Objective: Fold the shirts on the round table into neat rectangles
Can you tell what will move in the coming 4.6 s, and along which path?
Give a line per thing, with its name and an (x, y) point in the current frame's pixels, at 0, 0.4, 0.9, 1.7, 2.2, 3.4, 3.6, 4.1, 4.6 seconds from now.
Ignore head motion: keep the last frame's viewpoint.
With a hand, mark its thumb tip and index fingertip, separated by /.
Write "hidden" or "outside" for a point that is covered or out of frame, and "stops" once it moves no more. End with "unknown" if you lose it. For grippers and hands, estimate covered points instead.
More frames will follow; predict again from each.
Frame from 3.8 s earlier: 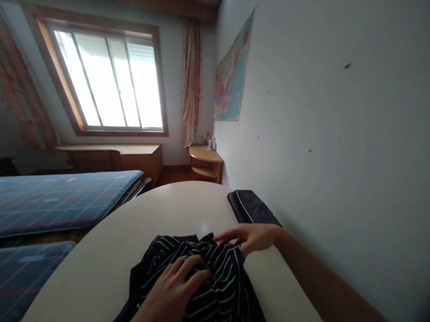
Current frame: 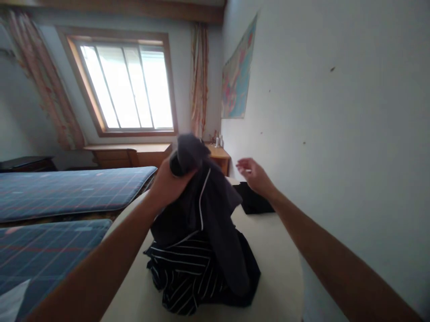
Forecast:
dark gray shirt with white piping: (205, 210) (213, 250) (213, 245) (204, 245) stops
plain black shirt: (254, 200) (254, 200) (254, 200) (254, 200) (253, 198) (243, 144) (226, 128) (253, 186) (194, 156)
left hand: (200, 171)/(196, 156) (193, 254)/(203, 225) (200, 243)/(207, 232) unknown
right hand: (240, 168)/(238, 164) (244, 206)/(251, 201) (248, 202)/(251, 203) (248, 202)/(251, 203) (249, 204)/(249, 202) (238, 178)/(255, 157) unknown

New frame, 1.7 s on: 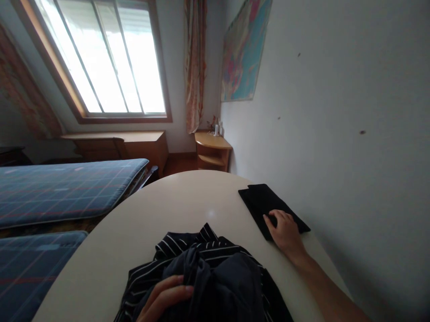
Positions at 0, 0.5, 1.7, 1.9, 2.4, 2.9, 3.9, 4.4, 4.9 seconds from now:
black shirt with white stripes: (151, 273) (151, 273) (151, 273) (151, 273) (151, 273) (151, 273) outside outside outside
dark gray shirt with white piping: (215, 286) (215, 286) (215, 286) (215, 286) (215, 286) (215, 286) (201, 241) (196, 223) (178, 206)
plain black shirt: (271, 207) (272, 210) (382, 151) hidden hidden hidden (154, 292) (120, 261) (103, 240)
dark navy shirt: (277, 300) (277, 300) (277, 300) (277, 300) (277, 300) (277, 300) (217, 241) hidden hidden
right hand: (265, 216)/(267, 216) (267, 217)/(266, 214) (293, 220)/(331, 171) unknown

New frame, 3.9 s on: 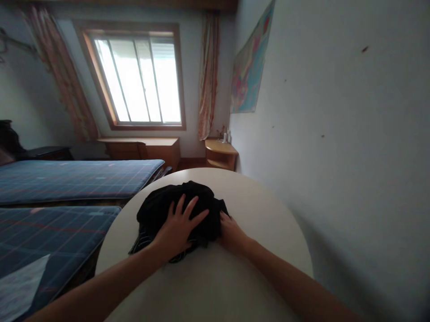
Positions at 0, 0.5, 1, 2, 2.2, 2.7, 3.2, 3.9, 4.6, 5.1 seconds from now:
black shirt with white stripes: (153, 243) (140, 218) (131, 213) (142, 204) stops
dark gray shirt with white piping: (205, 209) (203, 196) (191, 187) (163, 182) stops
plain black shirt: (181, 207) (166, 190) (155, 185) (156, 179) (156, 179) (156, 179) (156, 179) (156, 179) (166, 180) (172, 184)
left hand: (192, 242)/(209, 212) (183, 207)/(188, 187) (177, 192)/(178, 173) (181, 176)/(178, 162) (189, 190)/(189, 176) (206, 218)/(209, 209) (208, 220)/(210, 210) (169, 193)/(161, 181) (178, 194)/(177, 180) (165, 194)/(157, 180)
right hand: (212, 233)/(208, 209) (223, 219)/(217, 214) (228, 221)/(223, 219) (227, 221)/(223, 220) (227, 221)/(223, 218) (217, 214)/(215, 207) (217, 218)/(216, 208) stops

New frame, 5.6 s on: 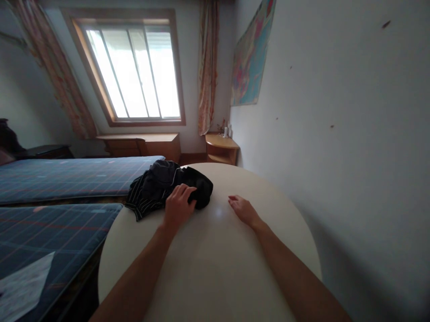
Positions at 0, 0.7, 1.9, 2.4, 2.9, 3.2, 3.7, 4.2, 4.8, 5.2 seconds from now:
plain black shirt: (195, 186) (212, 229) (220, 214) (212, 222) (211, 237) (212, 241) (219, 261) (232, 234) (233, 226) (234, 223)
left hand: (191, 199)/(196, 191) (207, 205)/(203, 191) (190, 194)/(192, 195) (191, 196)/(197, 192) (193, 202)/(199, 194) (201, 202)/(206, 195) (217, 211)/(219, 196) (210, 220)/(212, 210) (204, 210)/(200, 206) (188, 206)/(196, 200)
right hand: (229, 201)/(227, 198) (221, 204)/(219, 196) (247, 197)/(248, 199) (239, 206)/(234, 194) (232, 210)/(228, 205) (228, 217)/(227, 214) (225, 212)/(223, 211) (244, 198)/(242, 192) (239, 208)/(243, 196) (253, 196)/(255, 197)

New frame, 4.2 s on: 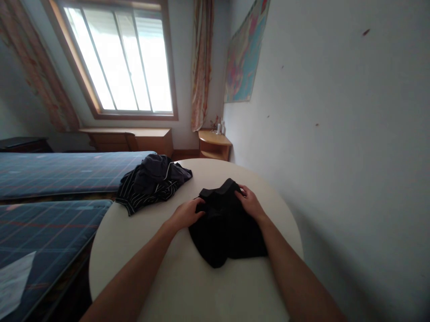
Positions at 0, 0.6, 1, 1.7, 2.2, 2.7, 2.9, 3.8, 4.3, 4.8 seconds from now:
plain black shirt: (225, 224) (226, 216) (226, 213) (225, 212) (215, 206) (212, 201) (211, 199) (211, 199) (215, 208) (210, 202)
left hand: (203, 212)/(205, 204) (198, 204)/(194, 200) (182, 199)/(189, 194) (195, 206)/(199, 206) (187, 193)/(189, 189) (176, 190)/(180, 188) (173, 187)/(178, 185) (177, 185)/(183, 188) (201, 217)/(205, 203) (178, 188)/(182, 186)
right hand: (236, 191)/(234, 186) (231, 201)/(235, 190) (245, 189)/(246, 191) (246, 189)/(244, 188) (245, 190)/(245, 183) (256, 187)/(255, 186) (259, 190)/(257, 185) (248, 189)/(244, 188) (236, 204)/(229, 202) (248, 189)/(245, 187)

